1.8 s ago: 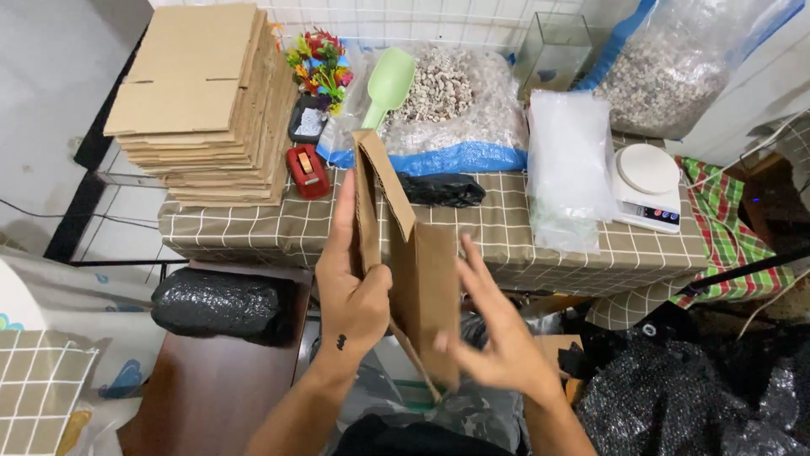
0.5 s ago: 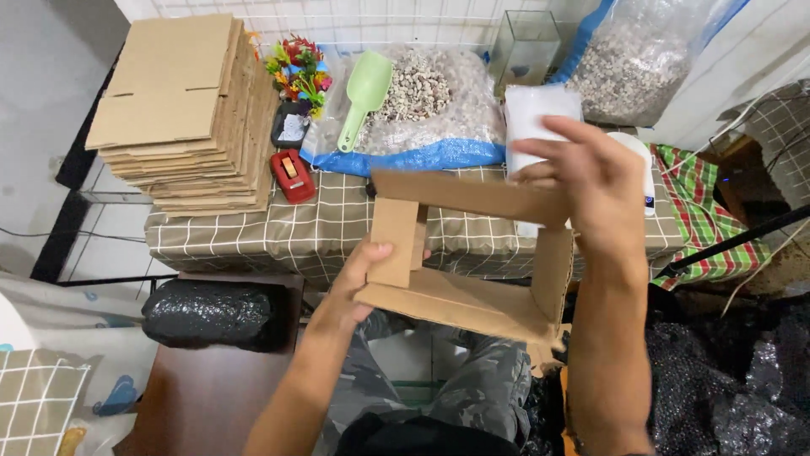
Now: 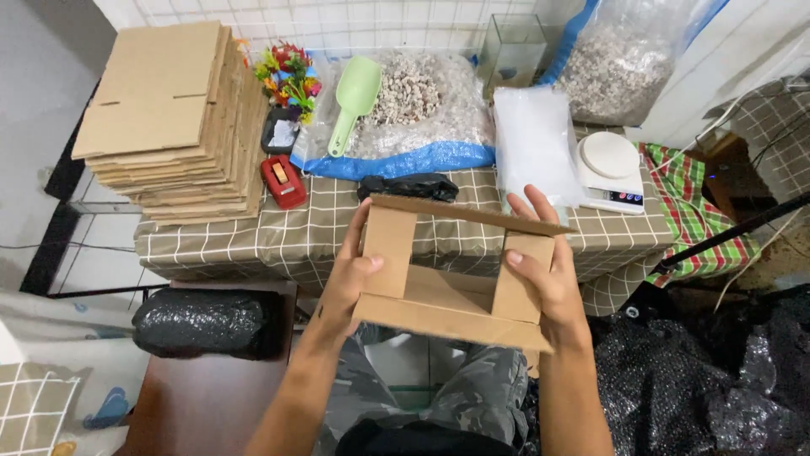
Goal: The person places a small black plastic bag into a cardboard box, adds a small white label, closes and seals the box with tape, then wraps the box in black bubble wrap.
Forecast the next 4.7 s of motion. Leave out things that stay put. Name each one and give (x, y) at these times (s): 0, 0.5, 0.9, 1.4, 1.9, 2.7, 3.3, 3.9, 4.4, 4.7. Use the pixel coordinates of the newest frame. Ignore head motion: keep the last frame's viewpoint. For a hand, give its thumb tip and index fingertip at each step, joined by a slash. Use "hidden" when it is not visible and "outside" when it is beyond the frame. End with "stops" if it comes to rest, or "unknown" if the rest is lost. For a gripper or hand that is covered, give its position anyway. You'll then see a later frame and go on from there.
small cardboard box: (456, 272) (458, 282) (447, 268) (438, 265) (449, 276) (446, 281) (437, 276) (443, 268) (448, 301) (458, 307)
left hand: (381, 262)/(370, 199) (363, 276)/(372, 228) (350, 247)/(361, 223) (372, 266)/(367, 233) (380, 301)/(390, 241) (366, 299)/(378, 252) (364, 275)/(376, 253) (245, 241)/(252, 210) (369, 301)/(363, 246) (378, 305)/(376, 251)
right hand: (505, 260)/(529, 190) (560, 259)/(552, 247) (572, 298)/(532, 266) (515, 289)/(516, 272) (501, 333)/(533, 286) (516, 326)/(516, 297) (468, 337)/(492, 285) (460, 328)/(494, 290) (462, 362)/(494, 326) (470, 368)/(503, 328)

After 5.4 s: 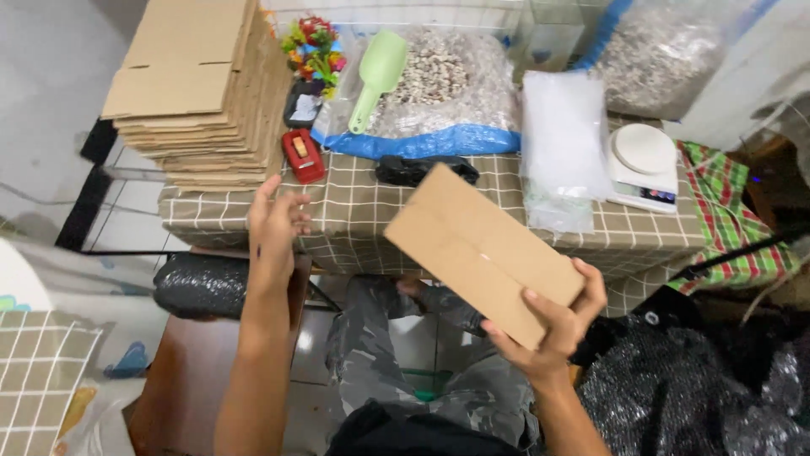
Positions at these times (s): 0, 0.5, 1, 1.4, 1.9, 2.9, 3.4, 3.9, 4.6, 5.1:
small cardboard box: (485, 255) (476, 267) (473, 268) (472, 272) (468, 271) (465, 265) (449, 264) (453, 258) stops
left hand: (292, 196)/(277, 175) (305, 157)/(313, 161) (307, 146)/(318, 160) (302, 152)/(304, 160) (304, 163)/(311, 167) (311, 169)/(313, 181) (313, 173)/(315, 182) (383, 237)/(377, 244) (431, 258)/(434, 225) (426, 246)/(434, 225)
right hand: (487, 320)/(532, 296) (482, 322)/(519, 294) (481, 324)/(516, 297) (483, 326)/(516, 299) (480, 322)/(510, 296) (478, 318)/(510, 289) (463, 322)/(496, 289) (454, 325)/(493, 290) (456, 314)/(485, 280) (456, 315)/(482, 287)

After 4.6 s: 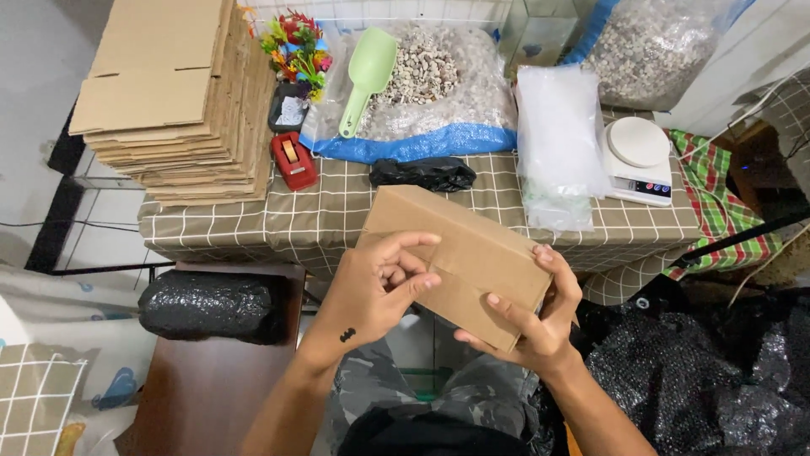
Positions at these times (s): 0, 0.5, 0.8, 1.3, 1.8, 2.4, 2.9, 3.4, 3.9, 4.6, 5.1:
small cardboard box: (456, 266) (457, 266) (457, 269) (456, 270) (457, 268) (446, 289) (456, 311) (462, 314) (486, 308) (571, 262) (583, 223)
left hand: (435, 275)/(436, 239) (429, 263)/(436, 239) (431, 264)/(441, 241) (438, 268)/(441, 247) (438, 267)/(421, 256) (433, 300)/(393, 294) (446, 281)/(438, 247) (453, 325)/(435, 255) (434, 345)/(437, 226) (418, 215)/(433, 150) (415, 172)/(421, 162)
right hand: (462, 327)/(491, 294) (462, 329)/(489, 300) (461, 330)/(487, 303) (452, 342)/(486, 303) (454, 340)/(486, 303) (454, 355)/(483, 311) (475, 376)/(501, 325) (479, 375)/(501, 323) (536, 261)/(509, 279) (636, 232)/(610, 252) (651, 195)/(621, 208)

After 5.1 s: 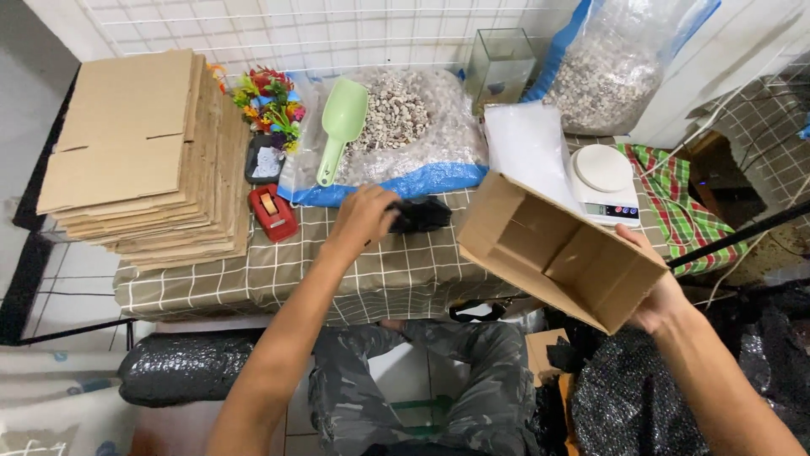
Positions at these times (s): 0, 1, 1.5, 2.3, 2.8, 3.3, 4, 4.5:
small cardboard box: (561, 253) (407, 234) (413, 233) (409, 233) stops
small black plastic bag: (411, 214) (314, 144) (439, 213) (424, 234) (396, 219) (369, 221) (390, 206) (390, 206)
left hand: (395, 213)/(400, 203) (268, 171)/(289, 157) (392, 221)/(417, 213) (403, 246)/(408, 235) (391, 213)/(394, 203) (279, 149)/(287, 136) (292, 141)/(272, 130) (270, 135)/(273, 127)
right hand: (621, 224)/(594, 237) (444, 195)/(440, 239) (467, 189)/(472, 221) (451, 229)/(471, 196) (393, 225)/(404, 223) (371, 222)/(381, 238) (413, 295)/(406, 248) (494, 311)/(498, 287)

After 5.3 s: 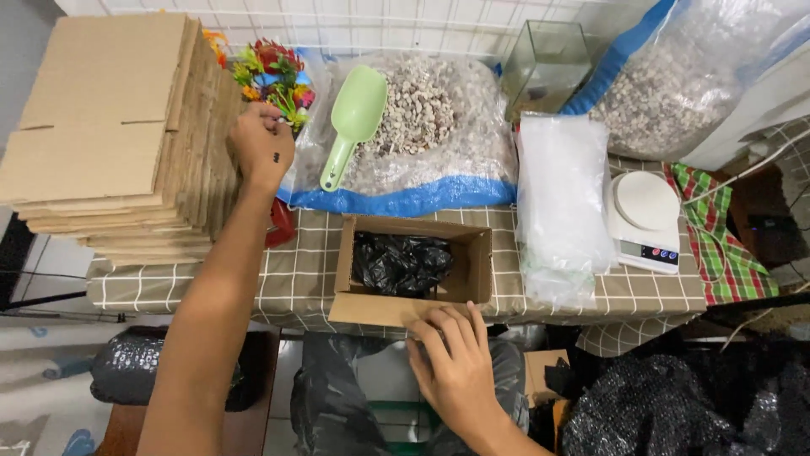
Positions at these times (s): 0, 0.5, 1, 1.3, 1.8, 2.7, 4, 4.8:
small black plastic bag: (401, 263) (368, 269) (377, 244) (413, 244) (413, 242) (400, 266) (410, 254) (410, 254)
small purple artificial plant with blue base: hidden hidden (310, 164) (300, 174) (301, 164) (332, 214) hidden hidden
left hand: (278, 124)/(280, 118) (258, 114)/(256, 92) (272, 149)/(282, 116) (266, 161)/(272, 125) (262, 147)/(268, 113) (348, 224)/(353, 202) (266, 156)/(264, 155) (262, 132)/(269, 135)
right hand: (411, 342)/(409, 320) (393, 269)/(377, 255) (383, 220)/(382, 225) (395, 225)/(401, 218) (401, 230)/(402, 227) (364, 276)/(374, 257) (487, 226)/(470, 227) (503, 250)/(489, 239)

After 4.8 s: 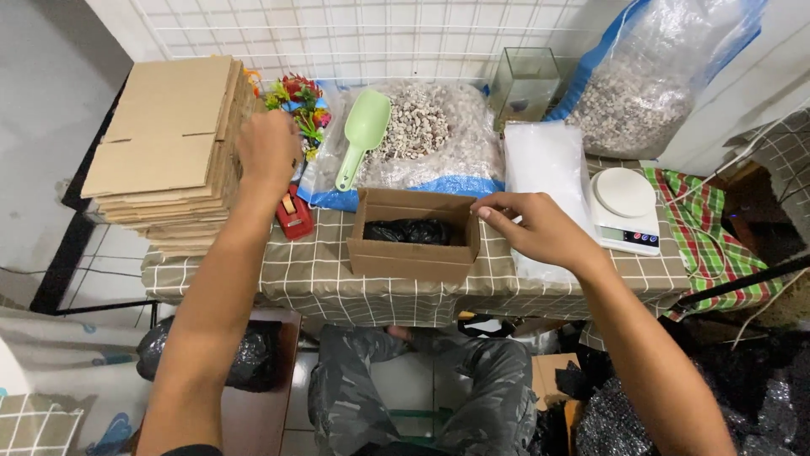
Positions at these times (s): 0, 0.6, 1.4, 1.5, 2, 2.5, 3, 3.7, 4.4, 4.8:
green plastic scoop: (364, 129) (364, 129) (364, 129) (364, 129) (364, 129) (364, 129) (364, 129) (374, 124) (404, 112) (403, 116)
left hand: (288, 138)/(294, 140) (390, 202)/(401, 188) (398, 261)/(381, 228) (400, 264)/(376, 213) (378, 243)/(378, 195) (379, 229)/(366, 205) (378, 233)/(378, 217) (361, 166)/(348, 158) (375, 157)/(379, 120) (397, 238)/(396, 211)
right hand: (480, 207)/(471, 205) (476, 223)/(481, 204) (452, 252)/(479, 217) (445, 257)/(483, 212) (437, 267)/(455, 234) (457, 239)/(486, 192) (457, 230)/(460, 233) (407, 273)/(421, 213) (407, 271)/(422, 212) (439, 233)/(447, 208)

